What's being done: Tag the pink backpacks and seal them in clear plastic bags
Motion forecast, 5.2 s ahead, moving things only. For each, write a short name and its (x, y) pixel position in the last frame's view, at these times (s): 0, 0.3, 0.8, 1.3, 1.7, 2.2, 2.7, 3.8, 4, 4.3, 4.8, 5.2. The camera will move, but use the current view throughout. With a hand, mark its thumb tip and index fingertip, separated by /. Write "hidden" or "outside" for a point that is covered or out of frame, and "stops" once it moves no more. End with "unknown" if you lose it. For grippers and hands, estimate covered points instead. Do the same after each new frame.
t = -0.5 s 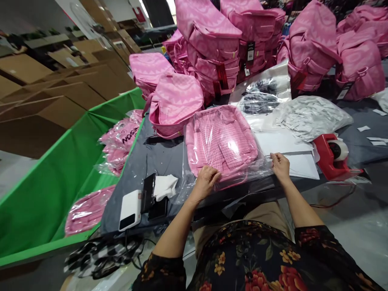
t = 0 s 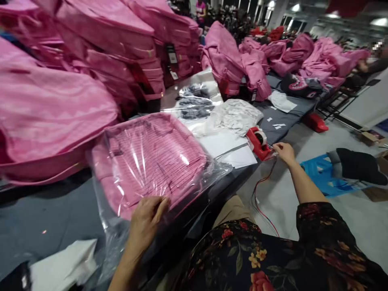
pink backpack in clear plastic bag: (153, 166) (150, 163) (149, 165) (156, 161) (154, 161) (161, 159) (162, 157) (160, 161) (156, 159) (161, 157) (160, 156) (167, 155)
left hand: (169, 198)/(167, 205) (170, 199)/(165, 209) (171, 198)/(165, 210) (169, 194)/(167, 205) (170, 193)/(169, 203) (144, 215)/(145, 216) (143, 211)/(144, 213) (143, 214)/(145, 214) (142, 208)/(146, 209) (143, 208)/(146, 208) (143, 209)/(146, 211) (109, 187)/(115, 194)
right hand: (273, 145)/(273, 148) (269, 145)/(272, 148) (271, 153)/(278, 160) (187, 194)/(197, 188) (188, 172)/(191, 162) (192, 188)/(192, 179) (261, 136)/(265, 141) (239, 162)/(245, 168) (161, 216)/(175, 207) (153, 204)/(150, 194) (152, 218)/(156, 205) (217, 151)/(222, 146)

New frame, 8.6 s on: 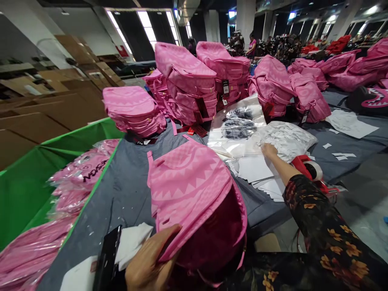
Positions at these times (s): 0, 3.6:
right hand: (264, 147)/(263, 147) (265, 155)/(264, 157)

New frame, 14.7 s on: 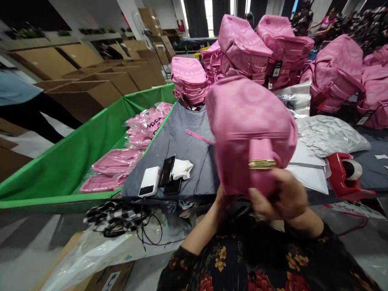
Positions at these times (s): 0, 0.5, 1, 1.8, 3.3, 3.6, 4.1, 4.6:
pink shark-tooth patterned backpack: (252, 133) (218, 148) (215, 143) stops
small translucent white sleeve: hidden hidden hidden (302, 177) (266, 203) (268, 220) (265, 202) (260, 202)
red and black hang tags: hidden (257, 193) (257, 193) (257, 193) (257, 193) (234, 186) (236, 199) (222, 213)
right hand: (242, 186)/(248, 177) (220, 194)/(216, 194) (265, 193)/(262, 194) (298, 168)/(299, 170) (267, 193)/(266, 198) (259, 207)/(266, 215) (257, 191)/(262, 197) (258, 190)/(256, 195)

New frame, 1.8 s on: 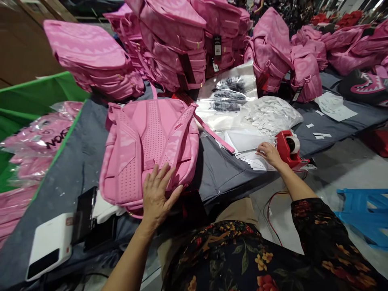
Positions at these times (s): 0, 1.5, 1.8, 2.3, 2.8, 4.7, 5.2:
small translucent white sleeve: (261, 159) (227, 205) (234, 219) (229, 202) (221, 207) (197, 211) (200, 214)
red and black hang tags: (214, 202) (214, 202) (193, 196) (196, 213) (176, 244) (188, 217) (191, 219)
left hand: (181, 186)/(177, 169) (214, 205)/(214, 202) (205, 193)/(187, 190) (194, 211)/(196, 201) (181, 200)/(189, 198) unknown
right hand: (256, 152)/(257, 153) (226, 196)/(229, 198) (223, 211)/(232, 212) (217, 195)/(226, 196) (216, 196)/(217, 198) (180, 191)/(182, 192) (190, 197)/(185, 196)

